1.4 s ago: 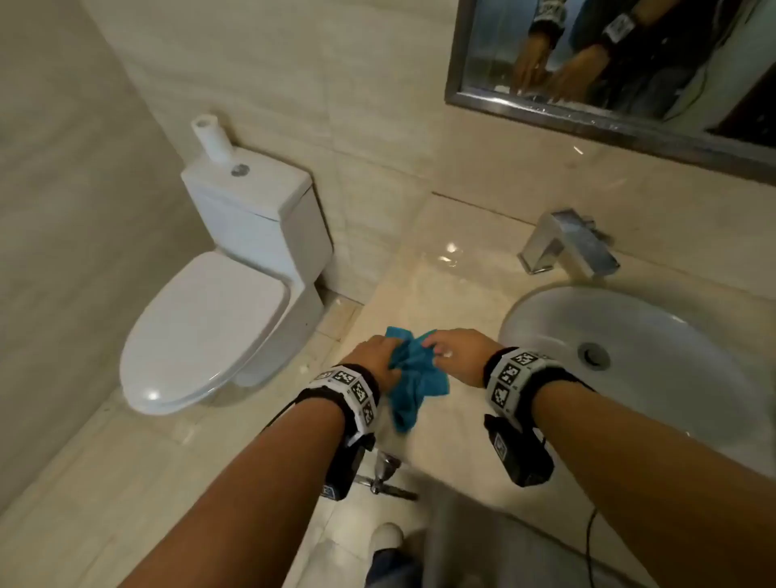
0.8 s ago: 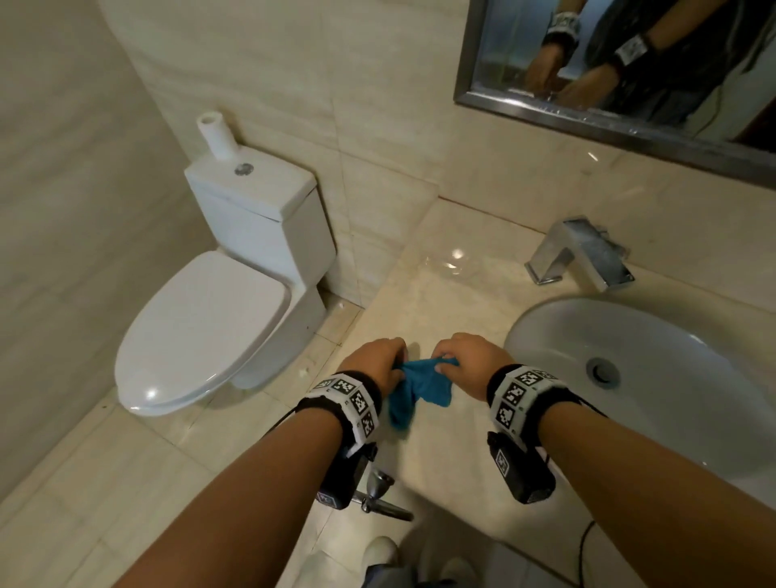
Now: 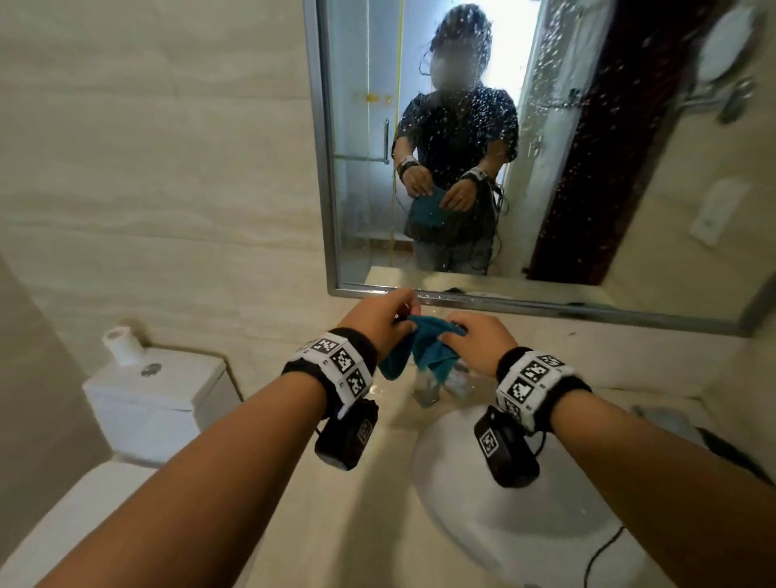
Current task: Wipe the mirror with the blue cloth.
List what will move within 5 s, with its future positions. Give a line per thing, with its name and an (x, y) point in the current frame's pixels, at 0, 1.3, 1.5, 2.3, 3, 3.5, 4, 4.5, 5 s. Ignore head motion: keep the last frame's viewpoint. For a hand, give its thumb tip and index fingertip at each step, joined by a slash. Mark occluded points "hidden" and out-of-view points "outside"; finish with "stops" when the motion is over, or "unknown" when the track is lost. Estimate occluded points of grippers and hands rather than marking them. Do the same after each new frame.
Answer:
blue cloth: (427, 343) (478, 165) (470, 109) (447, 19) (440, 32) (440, 26) (453, 51) (450, 22) (507, 161)
left hand: (416, 321)/(419, 315) (463, 145)/(461, 122) (433, 109)/(431, 60) (429, 53)/outside (423, 16)/outside (419, 12)/outside (448, 32)/(442, 7) outside (471, 151)/(474, 134)
right hand: (440, 334)/(441, 341) (477, 152)/(474, 123) (469, 99)/(465, 64) (459, 17)/outside (463, 14)/outside outside outside (424, 36)/outside (514, 141)/(511, 130)

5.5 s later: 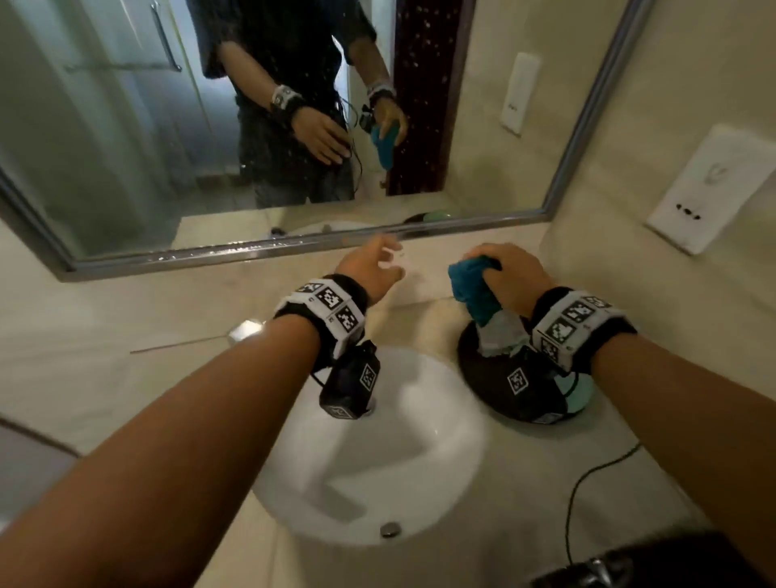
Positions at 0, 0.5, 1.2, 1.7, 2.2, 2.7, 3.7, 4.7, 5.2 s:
blue cloth: (473, 286) (578, 351) (589, 366) (572, 349) (532, 349) (537, 343) (575, 334) outside outside
mint green apple-shaped dish: (575, 387) (575, 387) (543, 370) (541, 369) (522, 358) (524, 356) (546, 371) hidden hidden
left hand: (403, 267)/(400, 248) (494, 365)/(484, 350) (514, 382)/(501, 365) (504, 383)/(499, 360) (490, 369)/(485, 346) (490, 368)/(484, 343) (511, 363)/(497, 347) outside outside
right hand: (487, 274)/(461, 271) (583, 353)/(571, 335) (593, 369)/(594, 344) (583, 355)/(562, 335) (546, 352)/(518, 326) (550, 343)/(531, 325) (586, 324)/(577, 311) outside outside

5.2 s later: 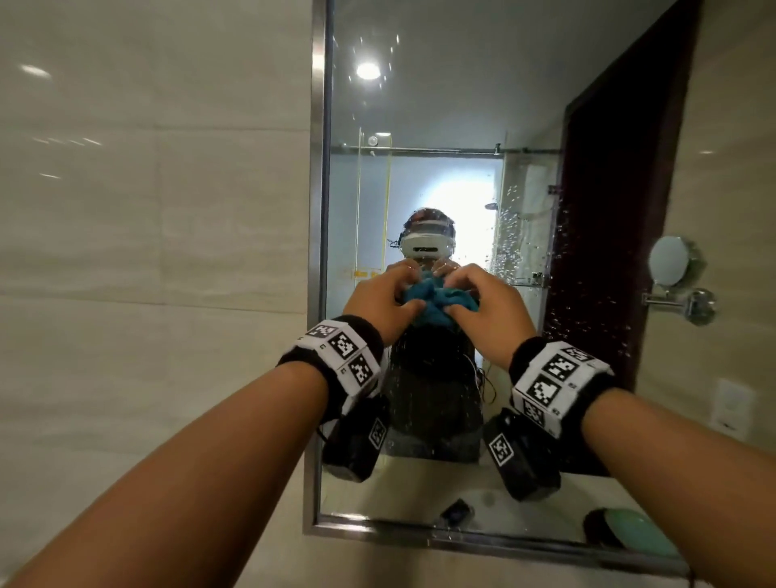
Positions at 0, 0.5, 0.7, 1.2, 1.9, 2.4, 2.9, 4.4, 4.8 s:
blue cloth: (436, 302) (443, 272) (450, 222) (439, 172) (432, 170) (433, 150) (456, 150) (455, 257) (439, 203)
left hand: (422, 296)/(424, 278) (439, 258)/(441, 245) (425, 242)/(414, 190) (418, 249)/(397, 160) (414, 254)/(397, 162) (414, 255)/(396, 163) (415, 255)/(397, 163) (420, 265)/(400, 173) (407, 294)/(391, 203)
right hand: (448, 304)/(446, 286) (438, 274)/(439, 251) (458, 220)/(451, 199) (455, 182)/(440, 165) (434, 189)/(429, 167) (432, 173)/(425, 151) (455, 179)/(445, 151) (472, 301)/(447, 265) (437, 245)/(431, 206)

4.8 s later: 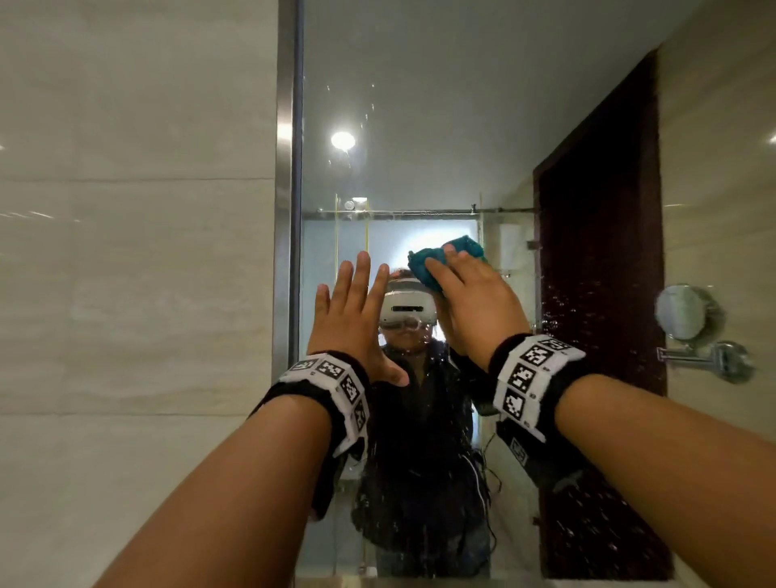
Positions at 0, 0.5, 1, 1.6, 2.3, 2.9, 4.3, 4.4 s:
blue cloth: (441, 259) (430, 262) (451, 264) (469, 286) (490, 314) (461, 317) (418, 406) (428, 446)
left hand: (409, 379)/(381, 261) (408, 381)/(381, 262) (409, 380)/(382, 262) (407, 383)/(383, 263) (408, 385)/(382, 263) (401, 471)/(389, 350) (406, 486)/(384, 362) (407, 486)/(382, 363)
right hand: (442, 312)/(431, 264) (440, 300)/(433, 265) (453, 285)/(448, 258) (476, 309)/(468, 271) (496, 344)/(485, 304) (468, 343)/(461, 304) (453, 446)/(420, 408) (468, 485)/(429, 454)

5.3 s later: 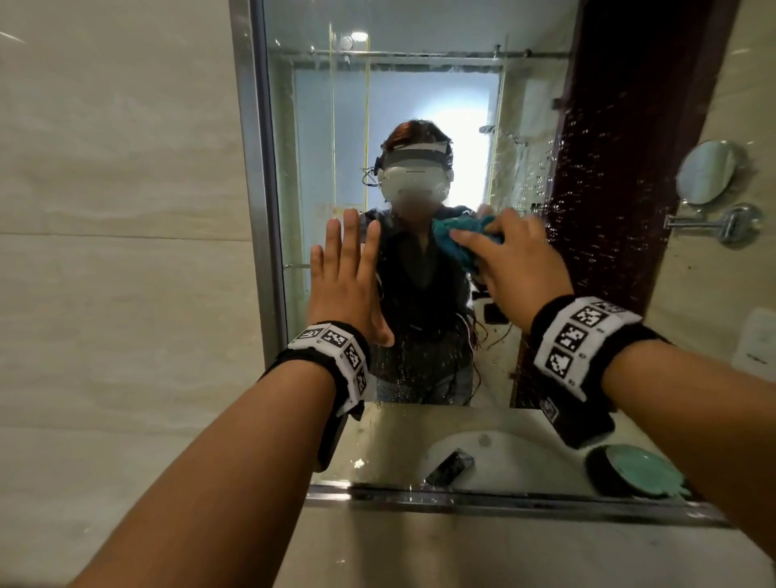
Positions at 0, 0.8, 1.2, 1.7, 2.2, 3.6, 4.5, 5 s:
blue cloth: (460, 238) (447, 253) (414, 331) (420, 326) (407, 324) (405, 402) (416, 362) (408, 415)
left hand: (396, 335)/(370, 221) (394, 350)/(373, 238) (392, 356)/(370, 249) (385, 379)/(367, 276) (384, 385)/(365, 283) (381, 421)/(363, 330) (368, 454)/(359, 360) (372, 462)/(359, 373)
right hand: (482, 273)/(459, 233) (459, 285)/(445, 248) (450, 373)/(413, 332) (454, 367)/(417, 324) (441, 366)/(403, 321) (425, 436)/(400, 404) (428, 400)/(410, 360) (414, 443)/(401, 416)

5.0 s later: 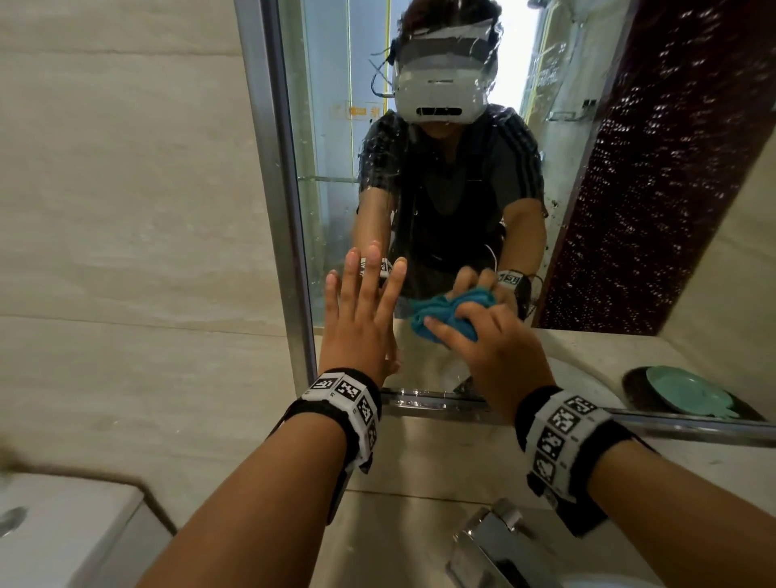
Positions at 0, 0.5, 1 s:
blue cloth: (449, 314) (436, 365) (464, 388)
left hand: (403, 366)/(392, 258) (400, 365)/(389, 267) (401, 373)/(391, 275)
right hand: (455, 345)/(441, 314) (458, 407)/(431, 369) (497, 435)/(462, 396)

